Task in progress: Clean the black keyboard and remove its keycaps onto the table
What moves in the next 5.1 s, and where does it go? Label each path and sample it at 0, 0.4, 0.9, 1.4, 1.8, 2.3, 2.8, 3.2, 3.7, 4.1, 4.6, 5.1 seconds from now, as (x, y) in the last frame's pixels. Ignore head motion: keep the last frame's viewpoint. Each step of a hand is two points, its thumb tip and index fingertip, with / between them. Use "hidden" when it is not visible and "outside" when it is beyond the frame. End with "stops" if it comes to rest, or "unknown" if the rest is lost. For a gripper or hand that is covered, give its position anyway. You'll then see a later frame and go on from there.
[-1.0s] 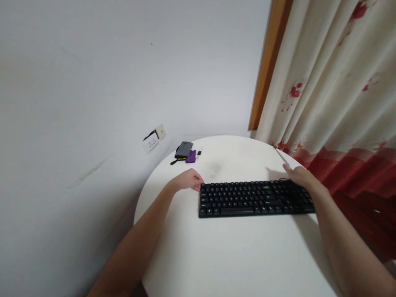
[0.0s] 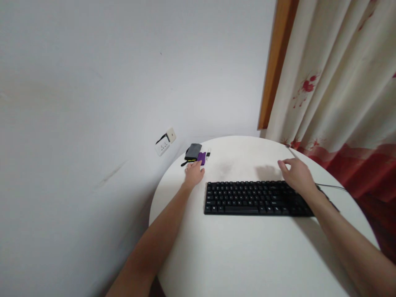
purple cleaning cloth: (202, 158) (202, 163) (217, 173) (237, 189) (239, 187) (240, 183) (241, 180) (241, 183) (241, 183) (239, 183) (248, 173) (232, 183)
left hand: (203, 168)/(202, 161) (202, 171)/(201, 171) (212, 166)/(213, 169) (236, 184)/(234, 179) (232, 176)/(231, 171) (234, 186)/(237, 175) (231, 178)/(234, 177) (234, 182)/(236, 177) (236, 186)/(238, 181) (239, 183)/(238, 178) (211, 180)/(209, 183) (210, 189)/(209, 191)
right hand: (279, 162)/(280, 165) (270, 165)/(270, 169) (256, 171)/(252, 167) (239, 186)/(243, 189) (242, 182)/(243, 177) (246, 178)/(241, 178) (242, 183)/(238, 181) (242, 186)/(238, 178) (240, 186)/(240, 182) (239, 189)/(236, 185) (250, 175)/(247, 174) (236, 184)/(233, 185)

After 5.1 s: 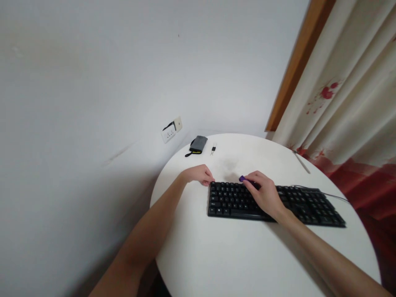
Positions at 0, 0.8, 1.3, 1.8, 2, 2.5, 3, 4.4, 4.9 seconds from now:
purple cleaning cloth: (243, 179) (211, 183) (211, 181) (216, 187) (213, 190) (213, 196) (214, 196) (217, 211) (227, 212)
right hand: (244, 181)/(240, 181) (215, 184)/(214, 187) (215, 183)/(213, 186) (219, 187)/(217, 191) (217, 189)/(214, 192) (217, 195)/(214, 198) (219, 195)/(217, 200) (220, 210)/(221, 217) (229, 209)/(227, 215)

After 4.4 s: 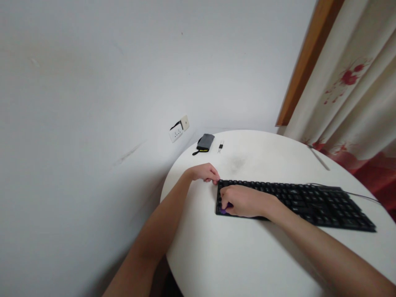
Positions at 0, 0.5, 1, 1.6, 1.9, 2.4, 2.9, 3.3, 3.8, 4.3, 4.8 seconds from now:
purple cleaning cloth: (225, 210) (235, 211) (231, 212) (233, 201) (235, 211) (226, 190) (228, 191) (230, 182) (235, 204) (235, 207) (231, 184)
right hand: (227, 208)/(228, 215) (237, 207)/(234, 213) (230, 210)/(232, 218) (236, 203)/(235, 211) (238, 209)/(237, 215) (232, 193)/(229, 196) (233, 193)/(230, 196) (235, 186)/(232, 190) (241, 201)/(237, 205) (242, 205)/(236, 208) (238, 187)/(231, 187)

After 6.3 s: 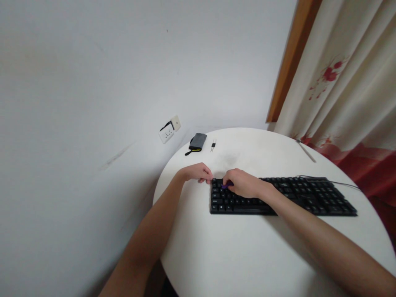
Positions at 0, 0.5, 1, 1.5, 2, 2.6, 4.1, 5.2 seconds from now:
purple cleaning cloth: (226, 186) (224, 188) (228, 203) (228, 192) (224, 181) (227, 199) (226, 175) (232, 173)
right hand: (232, 187)/(225, 189) (230, 189)/(224, 192) (235, 204)/(229, 206) (234, 194)/(229, 196) (229, 184)/(225, 185) (233, 200)/(227, 201) (232, 178)/(227, 180) (236, 173)/(231, 175)

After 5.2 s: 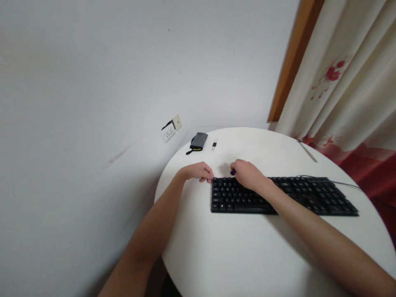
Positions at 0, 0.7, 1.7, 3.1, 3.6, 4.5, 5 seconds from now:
purple cleaning cloth: (233, 172) (225, 177) (226, 178) (227, 184) (222, 183) (233, 183) (222, 188)
right hand: (237, 172)/(232, 174) (231, 176)/(226, 178) (234, 179)/(228, 181) (234, 183)/(229, 185) (230, 182)/(225, 184) (238, 185)/(232, 185) (229, 185)/(224, 188)

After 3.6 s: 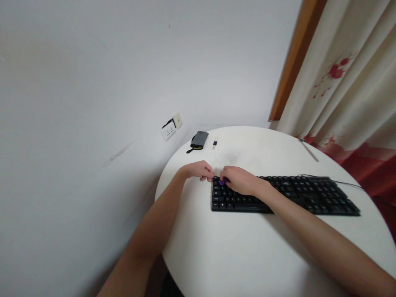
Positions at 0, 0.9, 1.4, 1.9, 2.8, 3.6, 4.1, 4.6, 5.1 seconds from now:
purple cleaning cloth: (223, 181) (233, 182) (222, 187) (227, 193) (237, 178) (226, 194) (226, 199) (234, 184) (233, 188)
right hand: (230, 181)/(225, 183) (238, 184)/(232, 184) (229, 184)/(224, 187) (235, 191)/(227, 191) (242, 182)/(234, 181) (233, 191)/(226, 193) (232, 195)/(225, 197) (241, 186)/(233, 184) (235, 189)/(230, 190)

